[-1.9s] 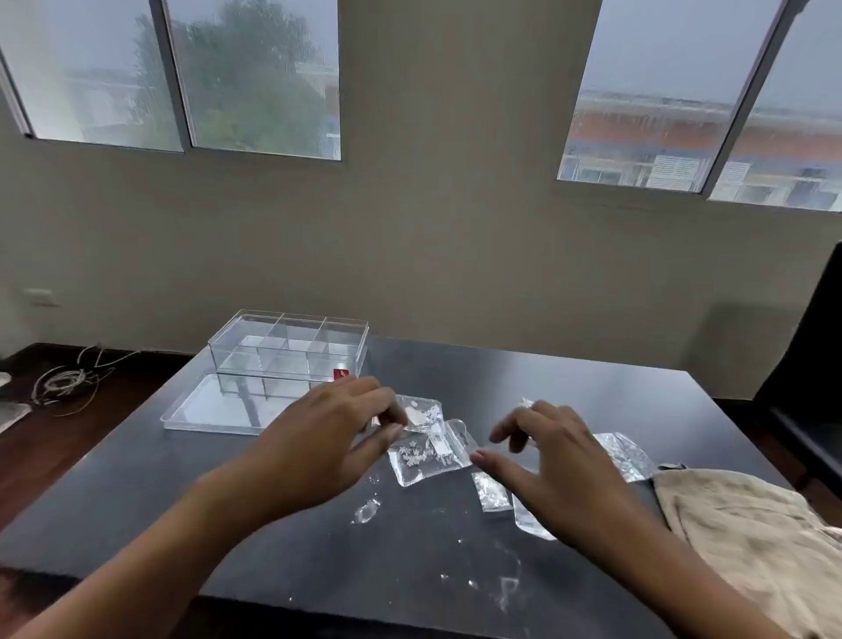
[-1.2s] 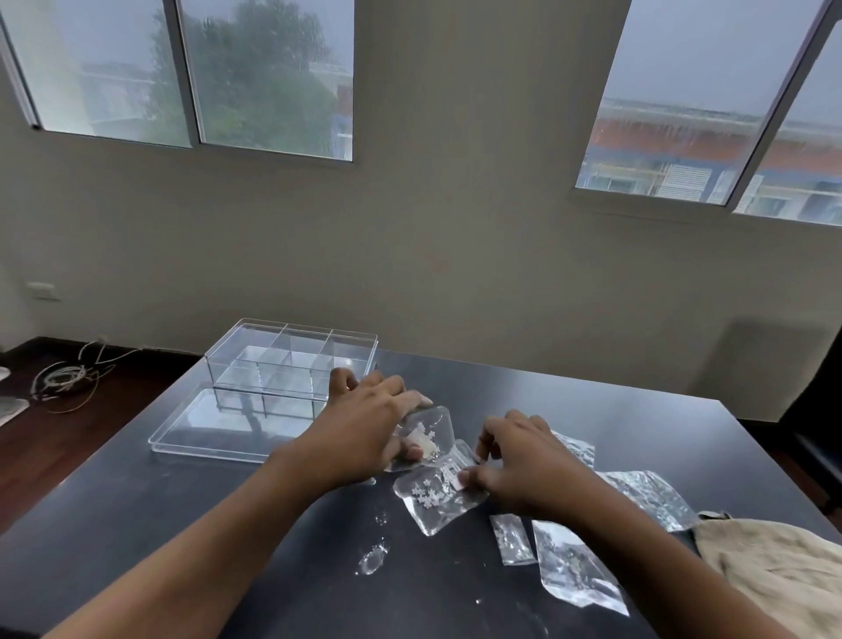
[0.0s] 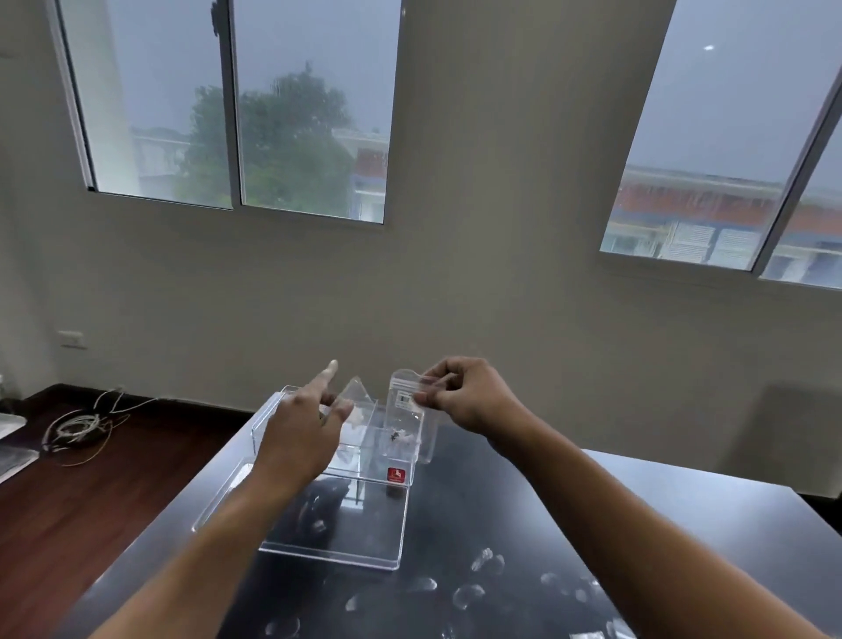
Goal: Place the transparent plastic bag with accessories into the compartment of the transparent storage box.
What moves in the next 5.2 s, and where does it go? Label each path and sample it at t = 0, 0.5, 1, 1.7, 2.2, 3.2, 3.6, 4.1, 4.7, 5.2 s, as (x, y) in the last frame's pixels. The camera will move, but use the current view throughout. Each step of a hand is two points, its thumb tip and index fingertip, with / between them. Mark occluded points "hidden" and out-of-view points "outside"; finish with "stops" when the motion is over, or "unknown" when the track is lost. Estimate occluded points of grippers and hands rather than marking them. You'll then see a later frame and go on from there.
small clear bag of white pieces: (350, 419) (354, 426) (356, 441) (346, 453) (339, 462) (339, 462) (339, 462) (339, 462) hidden hidden
clear zip bag of silver charms: (409, 418) (393, 436) (386, 440) (393, 453) stops
small clear bag of shiny ornaments: (638, 547) (638, 547) (638, 547) (638, 547) (638, 547) (566, 465) (535, 429) (357, 377) (295, 403) hidden
clear zip bag of iridescent gems: (746, 619) (746, 619) (746, 619) (746, 619) (746, 619) (738, 594) (628, 459) (433, 412) (349, 411) (344, 419)
left hand: (349, 397)/(337, 357) (343, 408)/(349, 376) (340, 425)/(339, 437) (354, 423)/(354, 416) (539, 539)/(539, 510) (653, 547)/(640, 547) (537, 417)/(529, 424) (354, 352)/(356, 366) (290, 376)/(280, 385) (294, 393)/(290, 381)
right hand: (415, 400)/(423, 389) (387, 423)/(405, 388) (379, 465)/(410, 466) (465, 442)/(448, 418) (657, 548)/(640, 505) (755, 619)/(775, 635) (653, 472)/(670, 480) (442, 397)/(447, 428) (354, 387)/(369, 399) (330, 411)/(365, 354)

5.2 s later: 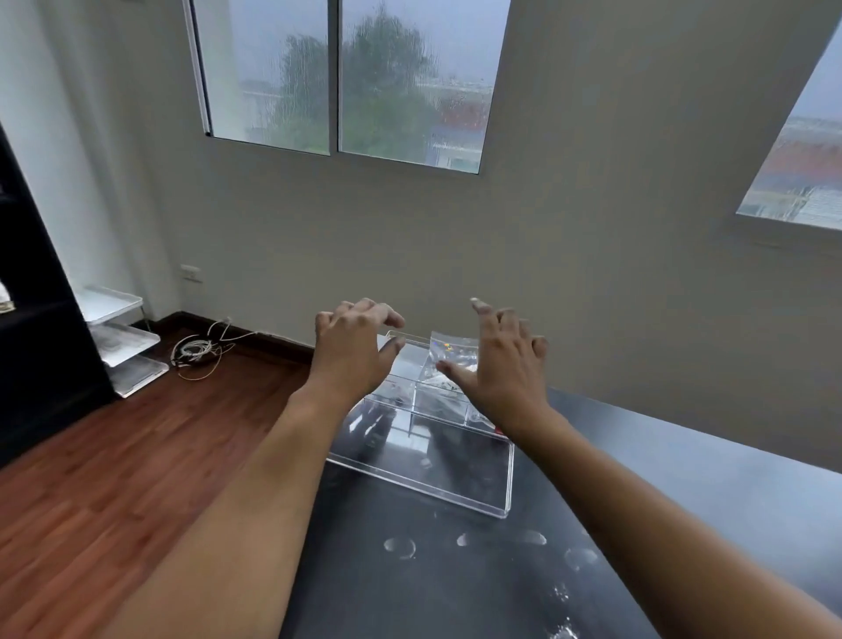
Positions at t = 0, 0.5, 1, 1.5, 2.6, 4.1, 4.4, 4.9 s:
clear zip bag of iridescent gems: (449, 366) (439, 375) (442, 393) (451, 377) stops
tiny clear bag of pale beads: outside outside outside outside outside (407, 329) (411, 354) hidden
larger clear zip bag with few trinkets: outside outside outside outside outside (531, 351) (513, 383) (499, 396)
left hand: (403, 335)/(399, 323) (401, 356)/(394, 383) (408, 355)/(404, 381) (442, 343)/(427, 360) outside/(711, 625) (406, 333)/(394, 338) (405, 349)/(401, 355) (397, 359)/(389, 358)
right hand: (438, 356)/(475, 303) (428, 405)/(442, 388) (422, 433)/(436, 379) (527, 411)/(501, 385) outside/(812, 637) (561, 345)/(564, 349) (521, 361)/(523, 359) (489, 385)/(507, 376)

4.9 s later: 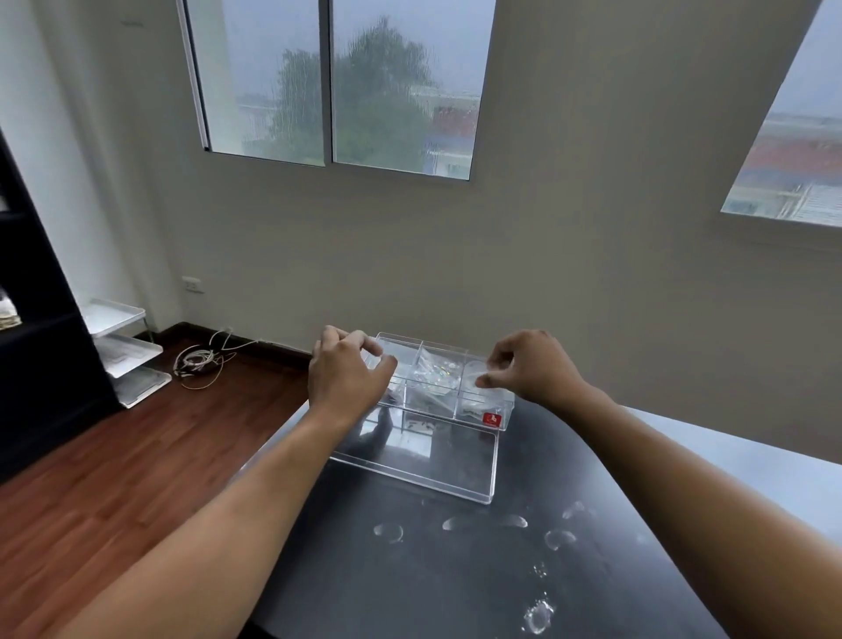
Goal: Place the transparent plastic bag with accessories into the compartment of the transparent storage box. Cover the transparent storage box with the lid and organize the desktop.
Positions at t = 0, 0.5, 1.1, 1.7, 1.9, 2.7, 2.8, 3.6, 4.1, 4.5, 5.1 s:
transparent box lid: (410, 452) (410, 452) (410, 452) (410, 452) (417, 460) (436, 371) (434, 354) (441, 347) (439, 363) stops
left hand: (387, 358)/(380, 357) (404, 364)/(385, 387) (411, 364)/(380, 386) (407, 417)/(397, 404) (389, 466)/(380, 450) (378, 358)/(364, 334) (374, 343)/(357, 319) (380, 322)/(380, 301) (377, 335)/(380, 319) (377, 338)/(378, 320) (388, 343)/(393, 331)
right hand: (476, 381)/(493, 372) (469, 395)/(505, 415) (473, 396)/(497, 412) (458, 441)/(463, 422) (451, 480)/(468, 468) (476, 382)/(509, 369) (476, 362)/(512, 339) (460, 397)/(479, 323) (460, 406)/(473, 342) (460, 407)/(468, 343) (454, 403)/(459, 341)

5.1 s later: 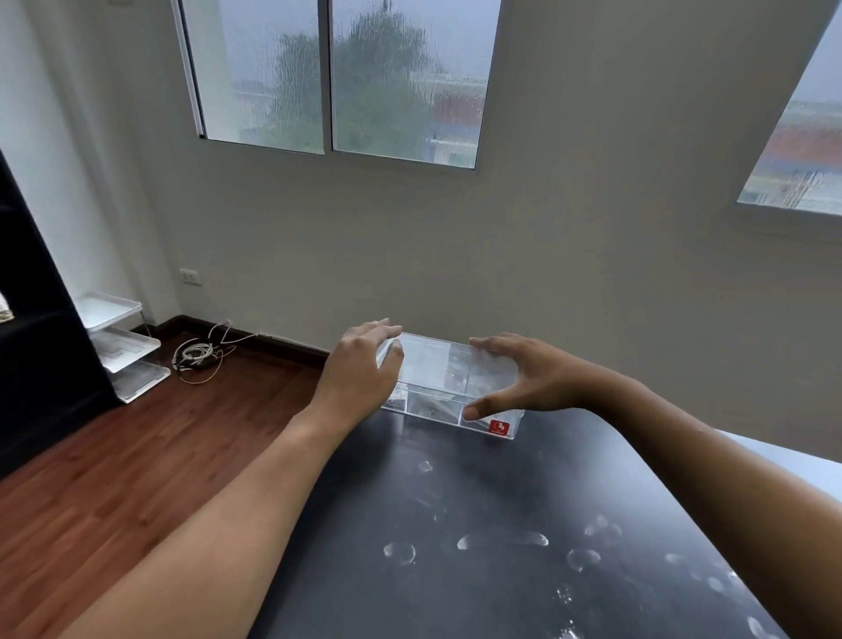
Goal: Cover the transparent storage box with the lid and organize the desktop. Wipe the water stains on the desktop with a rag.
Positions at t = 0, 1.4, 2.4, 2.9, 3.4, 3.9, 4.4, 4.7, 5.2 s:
beige cloth rag: hidden hidden hidden outside outside outside (740, 625) (666, 523) (769, 558)
left hand: (395, 344)/(400, 331) (415, 355)/(420, 331) (592, 409)/(575, 371) outside outside (774, 603)/(740, 588) (504, 569)/(505, 503) (483, 555)/(505, 489) (499, 568)/(514, 498)
right hand: (468, 410)/(470, 341) (473, 378)/(483, 346) (667, 449)/(676, 432) outside outside (804, 596)/(789, 550) outside/(644, 549) (601, 523)/(606, 454) (702, 537)/(677, 489)

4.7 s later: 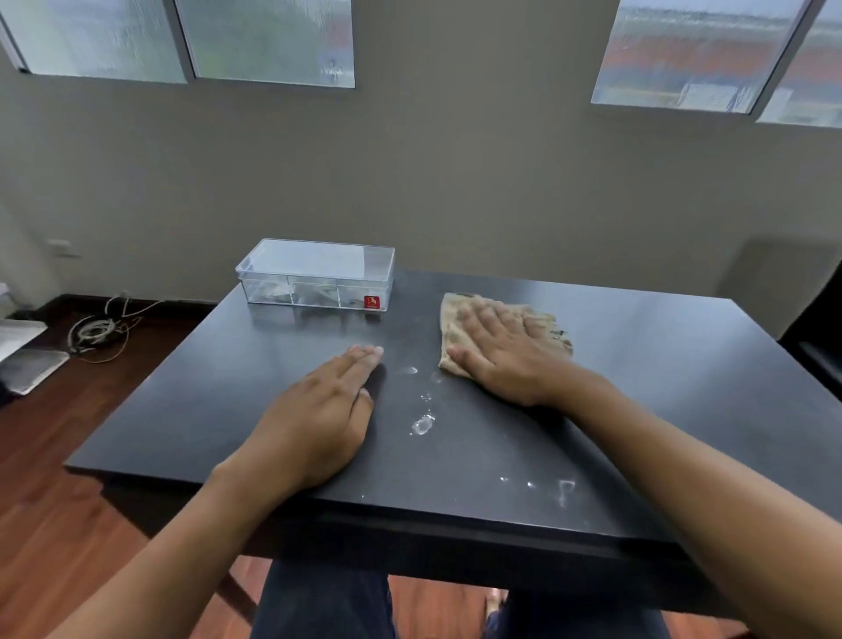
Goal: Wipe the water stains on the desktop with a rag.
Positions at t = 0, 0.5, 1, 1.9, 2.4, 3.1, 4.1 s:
beige cloth rag: (501, 340) (560, 342) (594, 384) (396, 383) (364, 383) (393, 426) (520, 469)
left hand: (362, 381)/(376, 336) (370, 382)/(384, 341) (371, 385)/(384, 341) (270, 378)/(286, 343) (254, 375)/(263, 338) (244, 377)/(254, 343) (353, 386)/(358, 348)
right hand: (453, 347)/(463, 305) (519, 339)/(506, 314) (563, 385)/(542, 354) (338, 392)/(342, 343) (299, 399)/(309, 345) (362, 441)/(335, 407) (464, 487)/(450, 417)

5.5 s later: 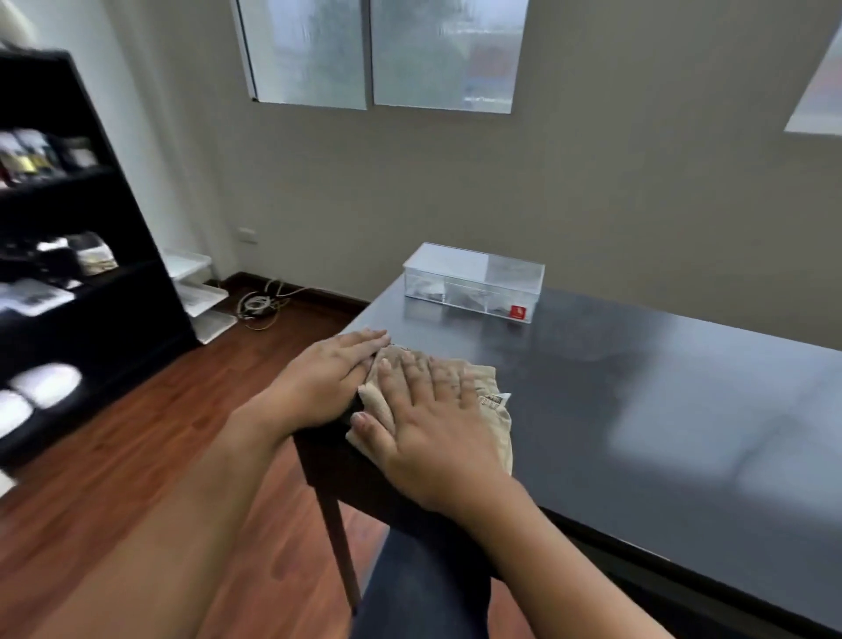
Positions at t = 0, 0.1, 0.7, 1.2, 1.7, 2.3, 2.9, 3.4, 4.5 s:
beige cloth rag: (434, 415) (449, 419) (728, 514) outside (821, 475) (642, 385) outside outside outside
left hand: (374, 360)/(388, 338) (371, 360)/(387, 336) (564, 419)/(571, 375) (646, 423)/(639, 373) (562, 396)/(551, 339) (556, 392)/(535, 332) (784, 471)/(763, 397) (816, 457)/(785, 378) (684, 399)/(680, 358)
right hand: (361, 413)/(390, 353) (386, 427)/(405, 363) (661, 508)/(650, 436) outside (764, 461)/(745, 414) (595, 381)/(593, 345) outside outside (808, 355)/(810, 335)

